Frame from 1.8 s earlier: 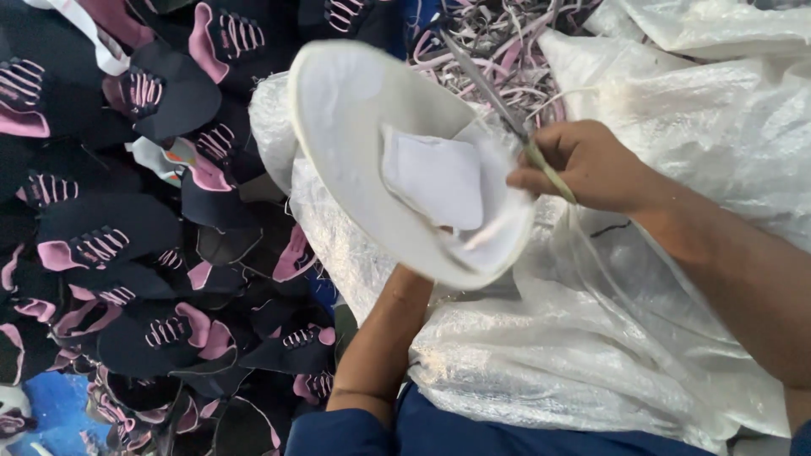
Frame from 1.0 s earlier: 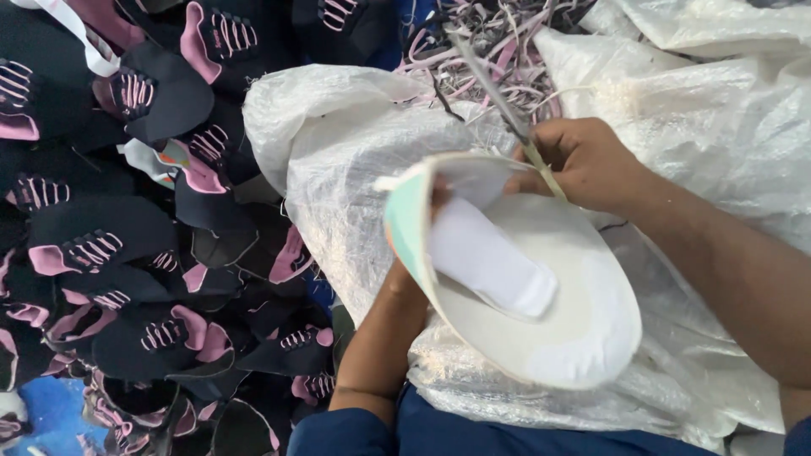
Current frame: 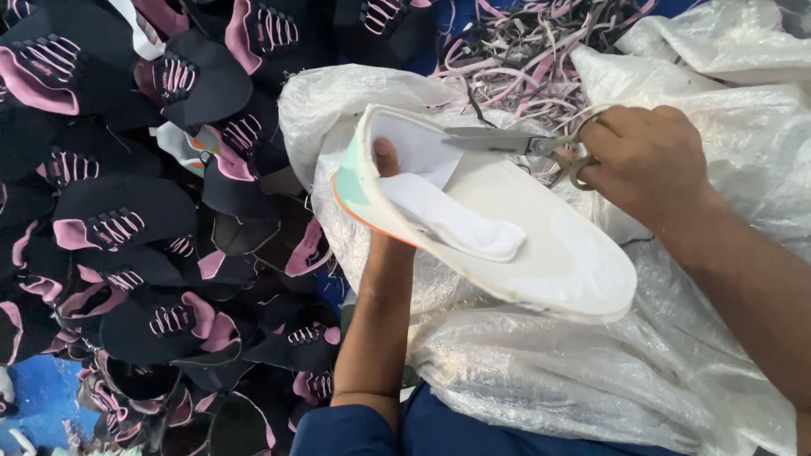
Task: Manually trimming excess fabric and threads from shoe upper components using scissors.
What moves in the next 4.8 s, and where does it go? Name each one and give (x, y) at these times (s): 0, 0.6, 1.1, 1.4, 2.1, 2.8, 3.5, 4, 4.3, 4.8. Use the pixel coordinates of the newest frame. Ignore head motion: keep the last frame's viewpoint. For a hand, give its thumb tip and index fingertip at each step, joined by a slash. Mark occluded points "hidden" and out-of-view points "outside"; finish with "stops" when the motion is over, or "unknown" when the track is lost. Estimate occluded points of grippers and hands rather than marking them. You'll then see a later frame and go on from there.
scissors with yellow-green handles: (539, 144) (543, 143) (562, 141) (752, 31) outside outside (729, 48) (602, 146) (598, 147) (590, 120)
white and mint shoe upper: (475, 215) (470, 217) (480, 201) (538, 133) outside outside hidden hidden hidden hidden
white and mint shoe upper: hidden hidden hidden hidden hidden outside outside (471, 84) (468, 83) (481, 88)
white and mint shoe upper: hidden hidden hidden hidden hidden outside outside (566, 7) (576, 0) (576, 0)
left hand: (388, 208)/(385, 185) (406, 175)/(403, 150) (419, 157)/(415, 134) (428, 172)/(426, 147) (518, 68)/(540, 42) outside (487, 56)/(494, 59) (495, 114)/(498, 108) (497, 112)/(501, 112) (494, 126)/(498, 117)
right hand: (567, 160)/(593, 145) (573, 163)/(593, 139) (581, 176)/(589, 159) (676, 83)/(671, 97) (790, 49)/(738, 90) outside (682, 107)/(673, 135) (590, 166)/(610, 193) (600, 163)/(609, 194) (575, 161)/(598, 172)

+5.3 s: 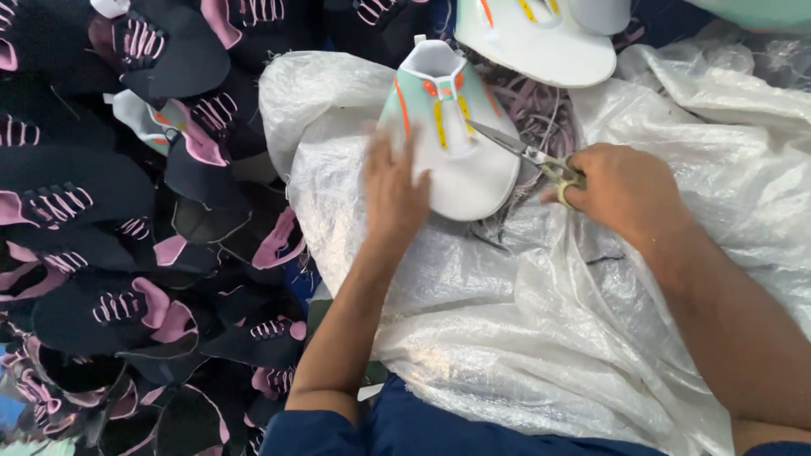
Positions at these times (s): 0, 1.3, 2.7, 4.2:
scissors with yellow-green handles: (539, 158) (538, 172) (550, 130) (500, 179)
white and mint shoe upper: (450, 133) (456, 132) (454, 128) (418, 143)
left hand: (426, 174)/(405, 130) (442, 152)/(434, 136) (492, 140)/(460, 101) (388, 143)/(409, 118)
right hand: (544, 199)/(576, 188) (551, 215)/(588, 190) (557, 168)/(591, 165) (513, 219)/(545, 187)

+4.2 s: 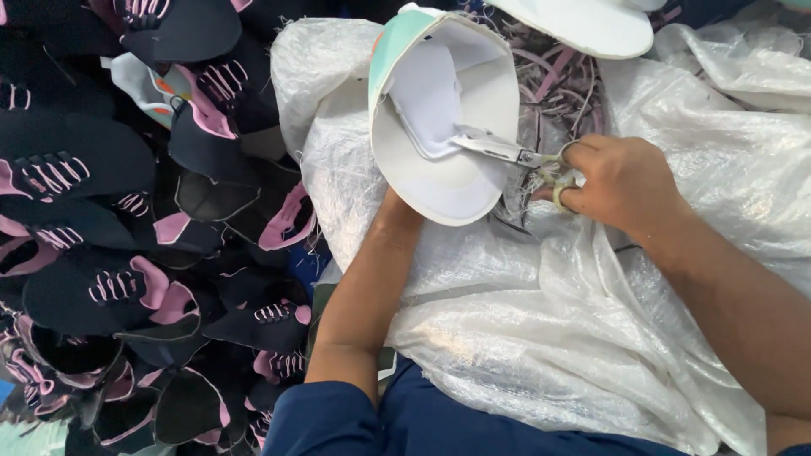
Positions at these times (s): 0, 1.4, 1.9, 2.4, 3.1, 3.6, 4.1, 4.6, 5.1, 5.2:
scissors with yellow-green handles: (528, 158) (544, 146) (536, 161) (541, 156) (541, 138) (564, 113) (555, 115) (694, 81) (810, 82) outside
white and mint shoe upper: (444, 117) (458, 117) (467, 119) (460, 109) (461, 119) (413, 71) (430, 84) (531, 103) (641, 80) (653, 85)
left hand: (412, 116)/(434, 89) (379, 182)/(391, 152) (405, 145)/(415, 110) (427, 123)/(433, 82) (426, 122)/(461, 79) (384, 124)/(447, 89) (422, 127)/(427, 117) (536, 195)/(548, 185) (506, 192)/(479, 113) (534, 187)/(534, 120)
right hand: (541, 202)/(577, 169) (591, 166)/(594, 143) (567, 180)/(578, 154) (571, 176)/(585, 159) (530, 194)/(538, 180) (570, 155)/(581, 141) (565, 156)/(579, 143) (616, 127)/(616, 101) (741, 86)/(742, 66) (749, 84)/(754, 53)

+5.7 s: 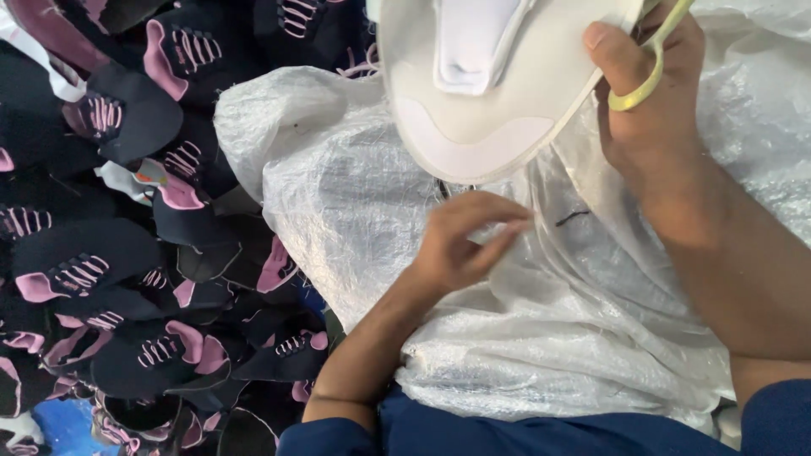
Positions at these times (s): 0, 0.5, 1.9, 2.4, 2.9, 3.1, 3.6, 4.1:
scissors with yellow-green handles: (661, 32) (580, 46) (534, 66) (487, 88) (487, 88) (506, 81) (631, 22) (593, 37)
white and mint shoe upper: (497, 70) (457, 123) (296, 102) (293, 108) (316, 107) (327, 108) (451, 99) (454, 165)
left hand: (524, 236)/(530, 221) (390, 138)/(356, 118) (277, 160)/(284, 123) (260, 178)/(267, 139) (288, 177)/(302, 139) (293, 176)/(306, 141) (399, 232)/(378, 131) (404, 214)/(404, 185)
right hand: (597, 37)/(603, 41) (529, 115)/(530, 105) (502, 115)/(524, 89) (485, 152)/(536, 89) (483, 151)/(533, 116) (494, 137)/(528, 128) (550, 76)/(545, 36) (523, 93)/(545, 88)

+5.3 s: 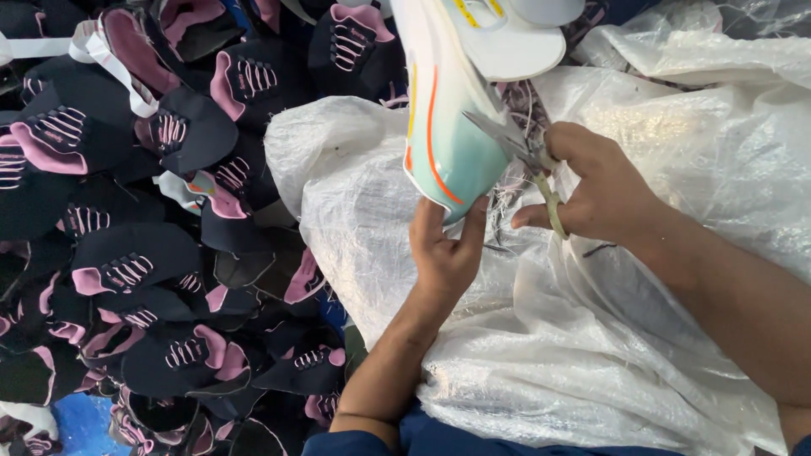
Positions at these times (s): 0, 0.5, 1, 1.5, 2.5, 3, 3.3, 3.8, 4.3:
scissors with yellow-green handles: (532, 158) (549, 160) (557, 127) (590, 107) (594, 91) (575, 109) (518, 165) (495, 195) (489, 202)
white and mint shoe upper: (450, 114) (387, 95) (444, 92) (473, 96) (448, 114) (403, 155) (332, 324) (431, 320) (392, 308)
left hand: (481, 200)/(467, 179) (436, 185)/(426, 167) (452, 205)/(456, 189) (451, 207)/(458, 199) (331, 202)/(375, 158) (469, 219)/(460, 194) (451, 219)/(441, 194) (402, 235)/(393, 216) (391, 249)/(381, 229)
right hand: (516, 231)/(530, 162) (557, 220)/(537, 187) (542, 184)/(548, 183) (567, 164)/(559, 133) (562, 143)/(569, 138) (553, 161)/(552, 151) (510, 210)/(517, 190) (513, 239)/(534, 180) (495, 247)/(524, 213)

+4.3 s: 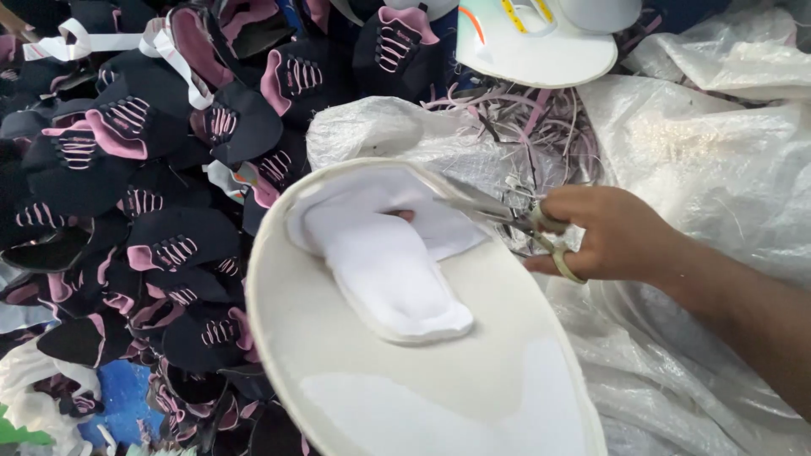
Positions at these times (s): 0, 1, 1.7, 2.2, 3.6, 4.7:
scissors with yellow-green handles: (522, 220) (535, 206) (542, 185) (557, 164) (626, 137) (686, 118)
white and mint shoe upper: (418, 317) (427, 308) (407, 258) (493, 220) (428, 163) (531, 183)
left hand: (421, 258)/(412, 238) (419, 274)/(409, 254) (493, 221)/(479, 196) (517, 225)/(499, 200) (506, 246)/(503, 225) (507, 275)/(503, 260)
right hand: (526, 266)/(558, 234) (530, 232)/(562, 227) (528, 232)/(562, 208) (546, 219)/(579, 188) (582, 169)/(589, 177) (626, 152)/(640, 135)

